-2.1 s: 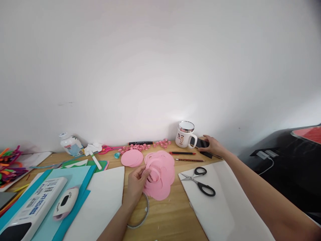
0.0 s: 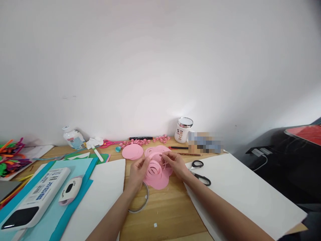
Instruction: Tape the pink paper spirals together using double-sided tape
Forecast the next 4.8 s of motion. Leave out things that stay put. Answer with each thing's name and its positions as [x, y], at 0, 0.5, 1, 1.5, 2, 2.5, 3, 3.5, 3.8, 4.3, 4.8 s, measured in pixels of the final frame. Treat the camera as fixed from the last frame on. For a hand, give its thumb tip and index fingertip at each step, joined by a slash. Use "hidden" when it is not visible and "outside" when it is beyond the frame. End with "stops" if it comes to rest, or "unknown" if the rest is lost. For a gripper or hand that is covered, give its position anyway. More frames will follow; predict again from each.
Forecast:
pink paper spiral: [155, 167] [160, 174] [161, 168] [158, 173] [157, 169] [157, 170] [157, 172] stops
left hand: [150, 159]/[152, 161] [156, 163]/[155, 163] [155, 163]/[154, 162] [154, 163]/[154, 163] [150, 160]/[150, 162] [153, 161]/[152, 162] [156, 164]/[155, 164] stops
right hand: [163, 155]/[162, 160] [159, 161]/[159, 163] [163, 157]/[160, 156] [157, 163]/[157, 162] [160, 161]/[161, 157] [161, 158]/[159, 157] [157, 164]/[156, 164] [159, 164]/[158, 159] [157, 168]/[157, 160] [159, 164]/[158, 159] [159, 164]/[157, 157]

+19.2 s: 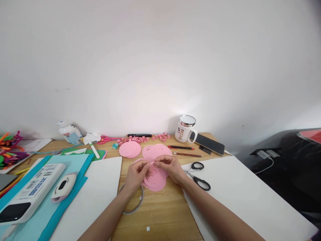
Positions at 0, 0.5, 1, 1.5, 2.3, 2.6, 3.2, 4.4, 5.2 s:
left hand: [152, 164]/[152, 170] [153, 164]/[154, 169] [152, 163]/[152, 170] [152, 164]/[153, 170] [153, 163]/[152, 164] [151, 162]/[151, 162] [151, 162]/[151, 159] [150, 162]/[151, 157] [153, 164]/[154, 160]

